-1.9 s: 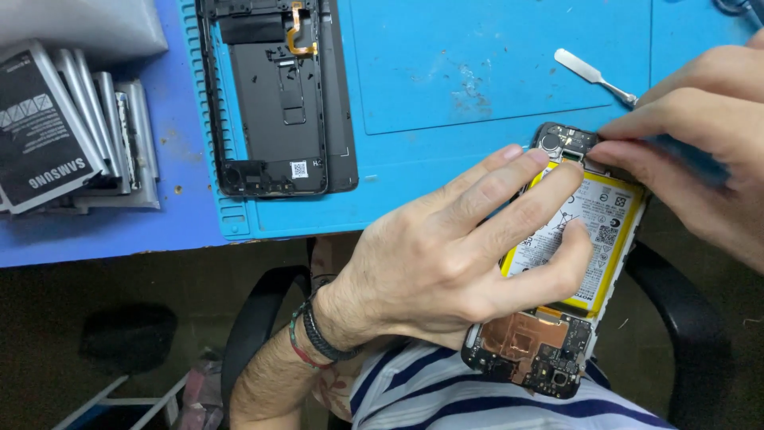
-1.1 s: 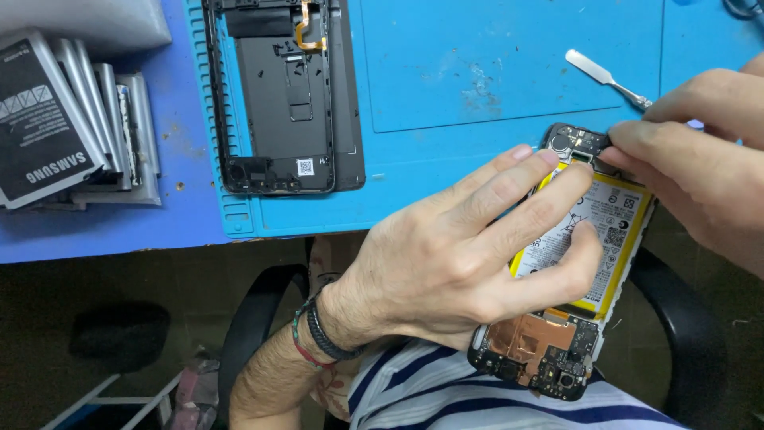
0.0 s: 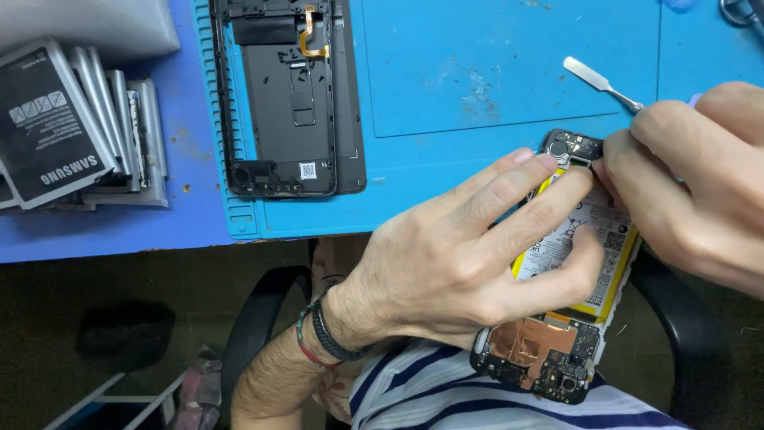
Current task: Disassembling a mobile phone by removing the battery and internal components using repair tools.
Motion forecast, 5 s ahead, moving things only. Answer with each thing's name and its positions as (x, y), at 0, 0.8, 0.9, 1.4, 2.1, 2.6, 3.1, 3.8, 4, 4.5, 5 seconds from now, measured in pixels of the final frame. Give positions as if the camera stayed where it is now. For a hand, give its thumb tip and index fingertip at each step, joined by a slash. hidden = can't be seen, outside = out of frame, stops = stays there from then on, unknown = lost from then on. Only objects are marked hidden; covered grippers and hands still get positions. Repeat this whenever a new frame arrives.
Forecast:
right hand: (597, 149)/(654, 169) (610, 167)/(638, 144) (614, 165)/(636, 143) (615, 166)/(638, 143) (619, 170)/(632, 136) (605, 168)/(628, 134) (603, 161)/(617, 135) (603, 135)/(662, 174) (601, 147)/(650, 156) (617, 160)/(629, 144) (609, 176)/(610, 136)

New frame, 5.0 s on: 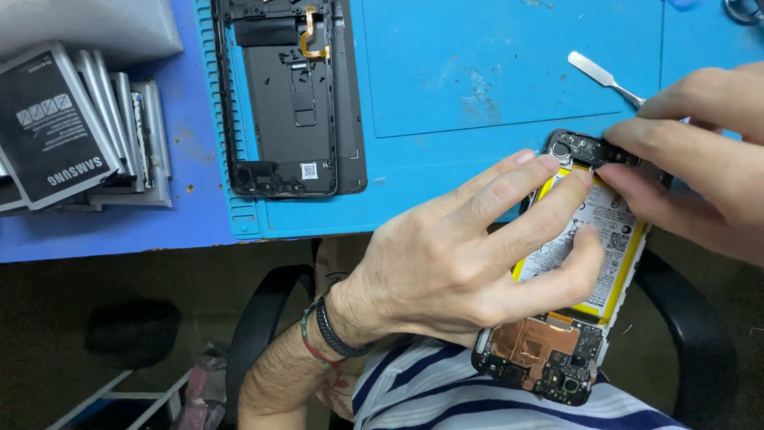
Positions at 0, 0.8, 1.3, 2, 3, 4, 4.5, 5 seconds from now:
opened phone with yellow-edged battery: (568, 268) (570, 272) (507, 223) (574, 137) stops
small black circuit board: (599, 150) (693, 98) (743, 53) (755, 32) (642, 37) (636, 55) (627, 64) (629, 64)
left hand: (572, 247)/(584, 243) (572, 298)/(592, 270) (433, 302)/(445, 288) (483, 209)/(488, 187) (620, 51)/outside (623, 44)/(642, 40) (611, 48)/(620, 56) (619, 69)/(633, 56)
right hand: (614, 176)/(614, 136) (700, 118)/(684, 111) (756, 80)/(730, 87) outside (635, 41)/(650, 4) (612, 68)/(638, 32) (605, 81)/(626, 43) (624, 80)/(636, 48)

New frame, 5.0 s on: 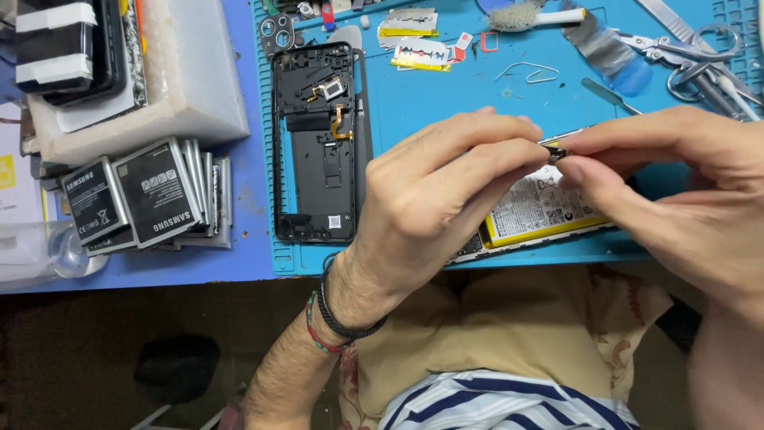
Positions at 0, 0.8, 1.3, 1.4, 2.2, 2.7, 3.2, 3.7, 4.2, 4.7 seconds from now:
small black circuit board: (554, 152) (537, 142) (544, 155) (534, 149) (547, 152) (563, 161) (572, 140) (566, 140) (566, 139) (578, 138)
left hand: (527, 162)/(538, 153) (518, 161)/(554, 146) (533, 157)/(529, 137) (540, 155)/(543, 112) (534, 148)/(530, 160) (537, 150)/(538, 162) (521, 143)/(530, 154) (302, 80)/(306, 85) (411, 109)/(407, 125) (548, 179)/(524, 131)
right hand: (566, 158)/(572, 135) (565, 167)/(585, 132) (556, 171)/(576, 138) (559, 171)/(579, 137) (550, 170)/(575, 137) (566, 154)/(566, 141) (582, 144)/(593, 141) (571, 142)/(588, 125) (579, 129)/(584, 120) (588, 136)/(613, 120)

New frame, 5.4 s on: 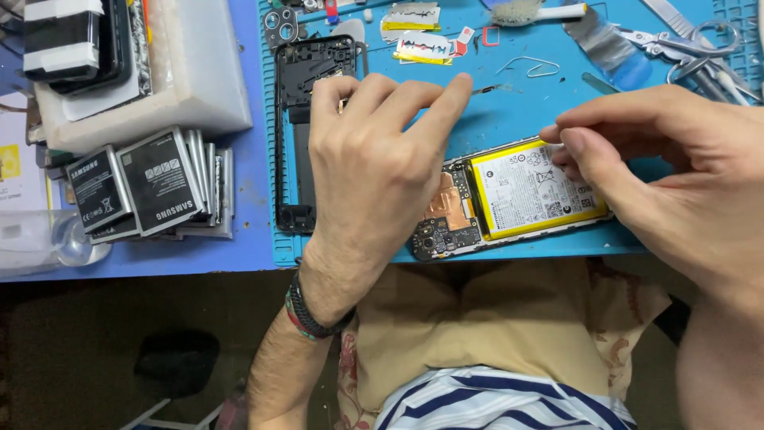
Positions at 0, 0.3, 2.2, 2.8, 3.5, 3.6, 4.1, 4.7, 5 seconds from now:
opened phone with yellow-edged battery: (509, 193) (509, 193) (509, 193) (509, 193) (521, 196) (523, 199) (433, 124) outside (197, 62)
small black circuit board: (475, 92) (449, 99) (440, 103) stops
left hand: (428, 94)/(462, 79) (443, 104)/(434, 78) (519, 257)/(481, 168) outside (540, 254)/(558, 149) (535, 254)/(553, 143) (440, 198)/(449, 74) (244, 62)/outside (223, 153)/outside
right hand: (571, 124)/(563, 118) (594, 118)/(594, 107) (601, 314)/(544, 279) (647, 155)/(637, 135) (641, 138)/(630, 119) (642, 143)/(634, 122) (670, 138)/(658, 130) outside outside

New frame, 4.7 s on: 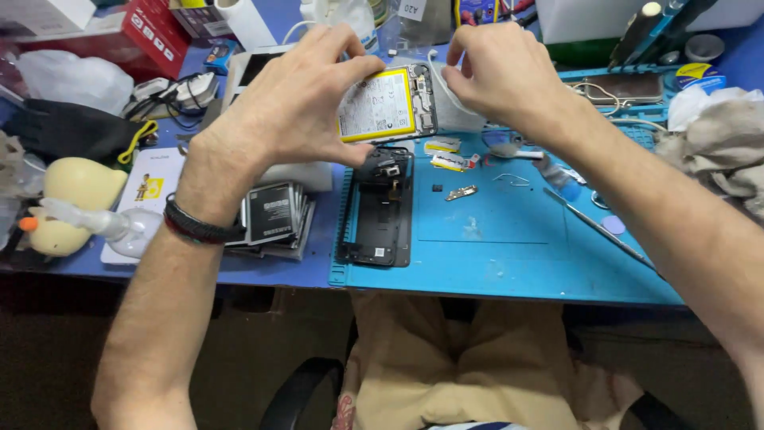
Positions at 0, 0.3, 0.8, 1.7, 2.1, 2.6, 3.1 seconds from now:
opened phone with yellow-edged battery: (356, 107) (338, 149) (409, 87) (434, 97) stops
white charging cable: (444, 81) (530, 63) (634, 69) (586, 73) stops
left hand: (366, 153)/(378, 72) (343, 195)/(353, 115) (397, 128)/(419, 69) (438, 240)/(463, 217) outside/(311, 407) outside (400, 379)/(406, 371)
right hand: (445, 72)/(457, 68) (442, 48)/(450, 51) (708, 67)/(696, 92) (661, 264)/(640, 246) (651, 281)/(627, 269) (592, 241)/(573, 239) (577, 236)/(558, 242)

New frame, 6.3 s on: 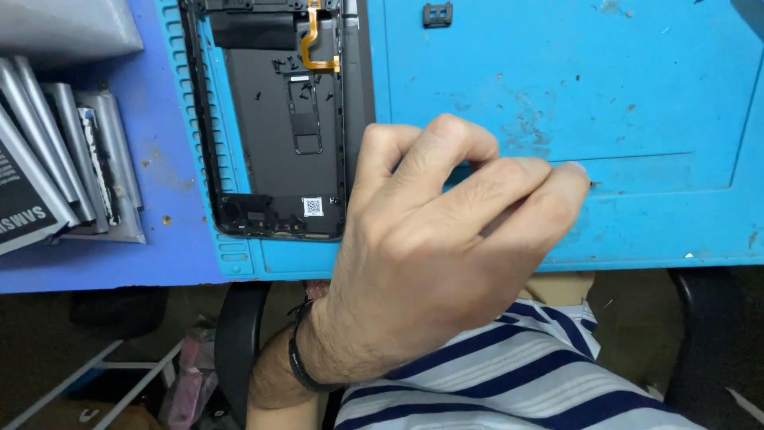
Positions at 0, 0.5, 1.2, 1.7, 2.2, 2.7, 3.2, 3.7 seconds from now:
metal tweezers: hidden hidden (678, 203) (655, 211) (650, 215) (653, 216) (656, 218) (643, 212)
left hand: (519, 163)/(569, 178) (518, 177)/(558, 194) (506, 175)/(524, 214) (518, 183)/(516, 226) (521, 198)/(529, 222) (524, 208)/(539, 224) (550, 201)/(537, 229) (520, 198)/(527, 224)

